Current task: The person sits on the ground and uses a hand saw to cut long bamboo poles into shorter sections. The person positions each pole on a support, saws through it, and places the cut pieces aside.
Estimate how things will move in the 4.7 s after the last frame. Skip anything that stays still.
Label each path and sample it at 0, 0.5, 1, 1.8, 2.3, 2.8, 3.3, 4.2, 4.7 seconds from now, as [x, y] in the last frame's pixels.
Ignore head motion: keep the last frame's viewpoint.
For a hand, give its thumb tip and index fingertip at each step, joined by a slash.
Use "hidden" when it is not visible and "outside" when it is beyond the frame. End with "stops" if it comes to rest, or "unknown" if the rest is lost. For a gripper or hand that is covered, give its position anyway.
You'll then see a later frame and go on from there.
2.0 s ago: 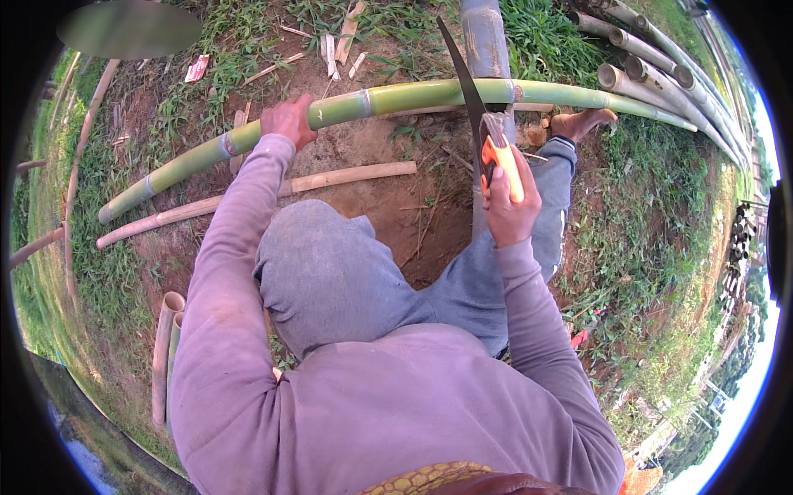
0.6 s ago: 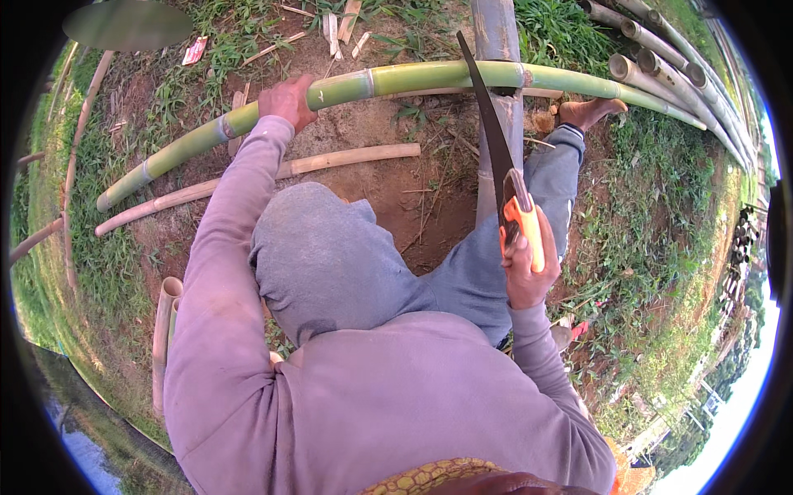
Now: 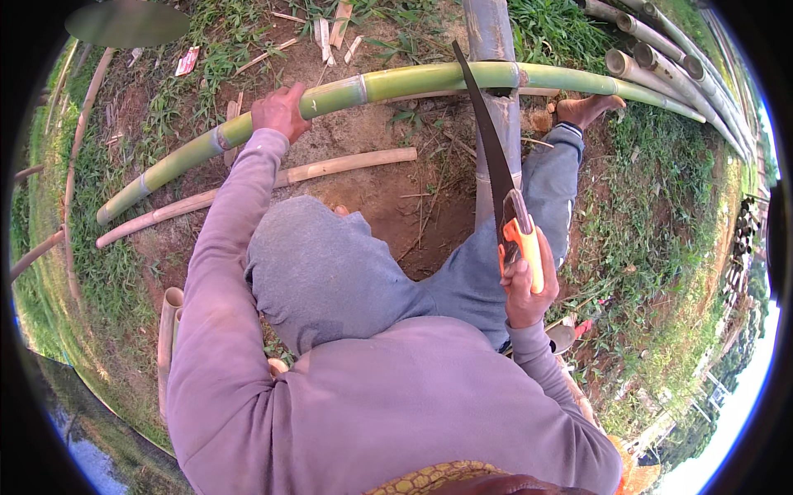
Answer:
hand saw with orange handle: [501, 176] [481, 106] [494, 163] [481, 78] [476, 78] [494, 165] [485, 133] [488, 146] [482, 90]
thick yellow-green bamboo section: [242, 127] [258, 120] [253, 119] [251, 116] [245, 119] [249, 116] [247, 120] [258, 115] [254, 118]
left hand: [304, 119]/[300, 94] [363, 110]/[360, 78] [355, 109]/[364, 79] [361, 104]/[371, 77] [358, 103]/[370, 75] [370, 105]/[373, 75] [371, 106]/[376, 82] [379, 103]/[382, 69] [382, 106]/[389, 79]
right hand: [522, 245]/[532, 217] [489, 164]/[504, 152] [503, 246]/[507, 241] [490, 129]/[495, 131] [481, 127]/[488, 127] [500, 244]/[508, 237] [492, 209]/[500, 203] [494, 230]/[503, 221] [486, 158]/[494, 153]

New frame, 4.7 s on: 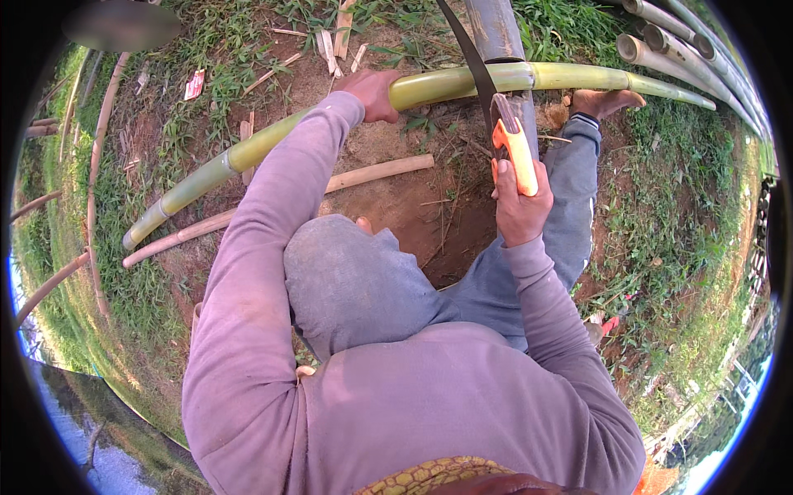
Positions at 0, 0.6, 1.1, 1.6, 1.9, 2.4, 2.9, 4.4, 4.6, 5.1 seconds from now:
hand saw with orange handle: [487, 94] [484, 89] [492, 88] [489, 108] [493, 127] [495, 144] [485, 103] [491, 151] [474, 91] [436, 161]
thick yellow-green bamboo section: [263, 145] [272, 137] [259, 137] [263, 143] [260, 146] [260, 145] [265, 141] [259, 148] [251, 149] [227, 221]
slender green bamboo pole: [607, 78] [607, 74] [609, 78] [608, 73] [606, 74] [602, 72] [609, 77] [602, 77] [608, 79] [575, 69]
left hand: [389, 119]/[393, 89] [396, 112]/[395, 86] [390, 113]/[398, 88] [396, 108]/[389, 80] [396, 109]/[389, 83] [393, 107]/[387, 82] [398, 109]/[396, 80] [388, 117]/[390, 93] [388, 109]/[391, 86] [396, 189]/[402, 148]
right hand: [498, 165]/[506, 159] [498, 155]/[508, 148] [509, 163]/[516, 155] [505, 181]/[515, 173] [508, 205]/[517, 198] [509, 227]/[517, 222] [495, 175]/[506, 172] [497, 207]/[506, 201] [485, 150]/[495, 149] [475, 151]/[475, 132]

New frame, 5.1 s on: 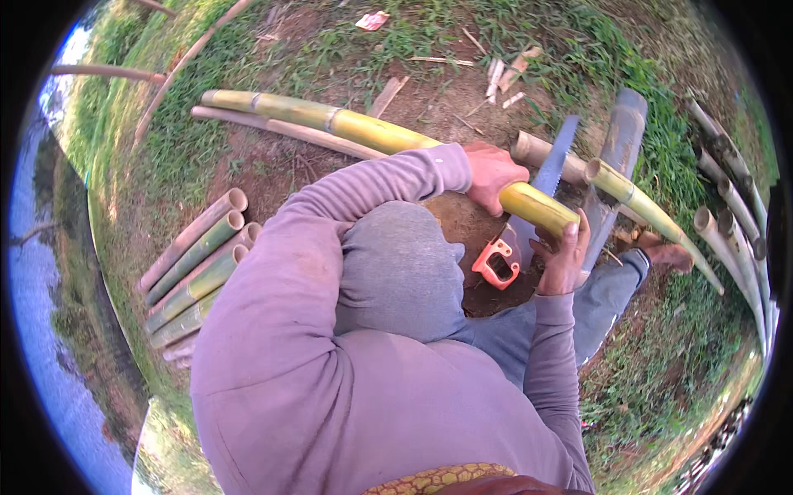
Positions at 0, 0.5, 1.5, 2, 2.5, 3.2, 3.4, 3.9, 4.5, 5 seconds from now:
thick yellow-green bamboo section: [382, 135] [282, 174] [166, 287] [192, 266] stops
slender green bamboo pole: [657, 218] [657, 218] [657, 218] [657, 218] [642, 217] [424, 96] [393, 112] [377, 116] [446, 101] [446, 101]
pale split bamboo measuring stick: [325, 140] [325, 140] [325, 140] [325, 140] [325, 140] [325, 140] [368, 155] [364, 153] [359, 154] [379, 127]
left hand: [494, 213]/[514, 187] [402, 177]/[407, 161] [258, 215]/[241, 211] [344, 175]/[337, 149] [546, 178]/[571, 141] [287, 102]/[274, 81] [363, 167]/[362, 139] [397, 178]/[392, 150] [322, 156]/[333, 136] [419, 147]/[443, 129]
right hand: [567, 223]/[569, 211] [568, 227]/[557, 217] [486, 247]/[493, 240] [574, 180]/[562, 185] [539, 142]/[525, 144] [587, 216]/[615, 196] [576, 204]/[596, 189] [499, 203]/[507, 173] [509, 210]/[522, 178] [538, 193]/[555, 158]

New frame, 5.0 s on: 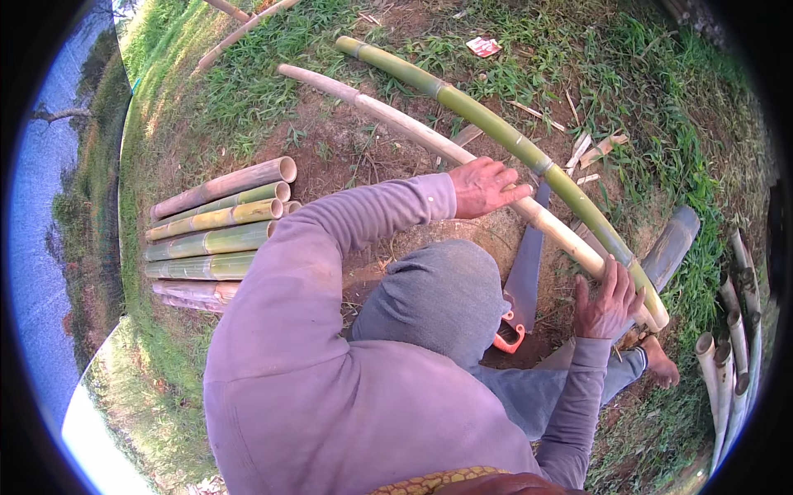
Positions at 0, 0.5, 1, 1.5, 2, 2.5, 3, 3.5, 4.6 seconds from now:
hand saw with orange handle: [524, 275] [524, 275] [524, 275] [512, 269] [525, 286] [612, 424] [630, 372] [641, 361] [638, 356]
slender green bamboo pole: [520, 146] [520, 146] [520, 146] [520, 146] [520, 146] [562, 188] [558, 184] [563, 189] [571, 199]
pale split bamboo measuring stick: [465, 158] [516, 157] [558, 184] [558, 185] [567, 185] [571, 186] [577, 192] [587, 205] [496, 199]
left hand: [498, 196]/[527, 189] [566, 226]/[588, 224] [564, 206]/[584, 186] [559, 198]/[577, 187] [562, 197]/[569, 183] [560, 187]/[562, 172] [557, 188]/[562, 174] [561, 192]/[564, 177] [556, 207]/[579, 192]
right hand: [585, 280]/[614, 257] [623, 312]/[642, 294] [632, 279]/[644, 268] [513, 323]/[519, 320] [499, 367]/[510, 355] [565, 484]/[576, 476] [598, 412]/[605, 413] [613, 399]/[614, 402] [606, 391]/[607, 391]

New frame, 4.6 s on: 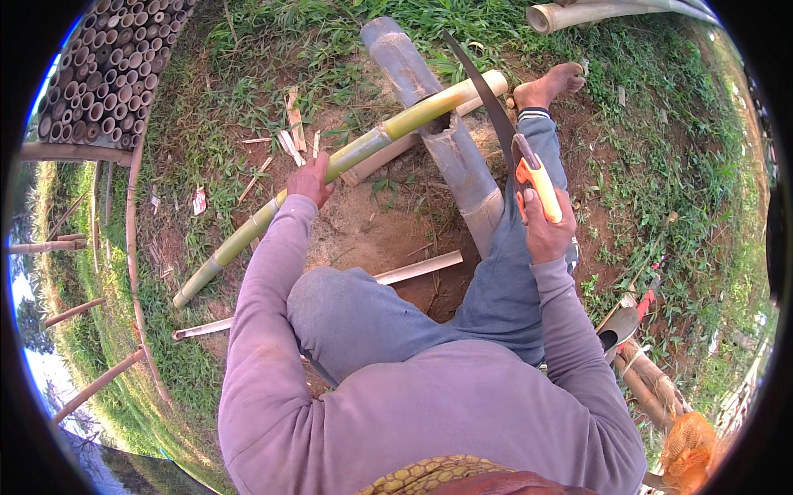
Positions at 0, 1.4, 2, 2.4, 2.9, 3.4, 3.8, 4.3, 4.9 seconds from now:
hand saw with orange handle: [506, 134] [509, 133] [490, 105] [501, 130] [504, 132] [501, 124] [518, 154] [493, 105] [493, 112]
slender green bamboo pole: [337, 163] [319, 176] [318, 174] [317, 178] [317, 178] [313, 179] [306, 184] [317, 173] [315, 175]
left hand: [333, 187]/[325, 160] [401, 139]/[390, 126] [404, 137]/[393, 123] [402, 139]/[392, 127] [403, 138]/[393, 126] [411, 141]/[397, 128] [403, 146]/[397, 132] [409, 132]/[397, 120] [403, 133]/[395, 121]
right hand: [527, 193]/[534, 187] [544, 196]/[553, 172] [521, 150]/[527, 128] [537, 193]/[546, 169] [539, 192]/[548, 168] [533, 174]/[542, 151] [550, 215]/[559, 191] [526, 152]/[533, 130] [527, 163]/[531, 143]

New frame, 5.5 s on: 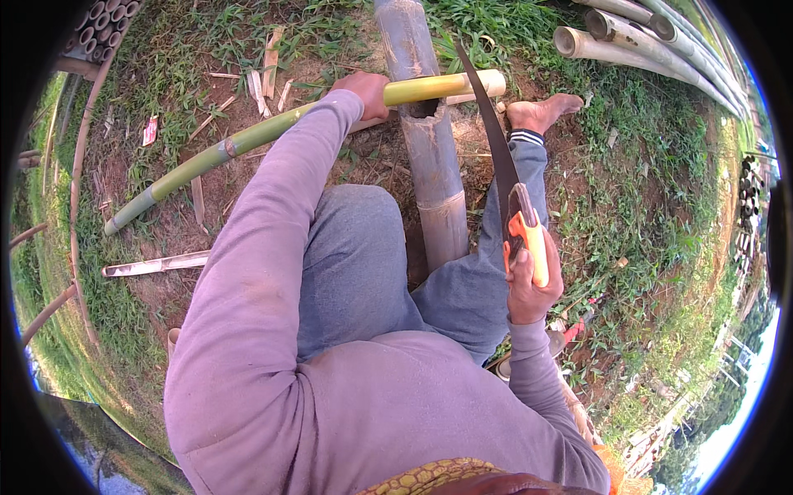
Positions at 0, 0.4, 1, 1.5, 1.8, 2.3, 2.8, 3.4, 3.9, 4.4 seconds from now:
hand saw with orange handle: [504, 171] [501, 156] [488, 103] [492, 105] [502, 163] [502, 165] [495, 131] [501, 156] stops
right hand: [522, 242]/[534, 221] [518, 236]/[533, 213] [501, 166]/[511, 158] [505, 155]/[513, 159] [511, 234]/[518, 231] [512, 233]/[517, 231] [508, 200]/[514, 198] [511, 228]/[516, 226] [510, 212]/[515, 211] [513, 220]/[521, 216]

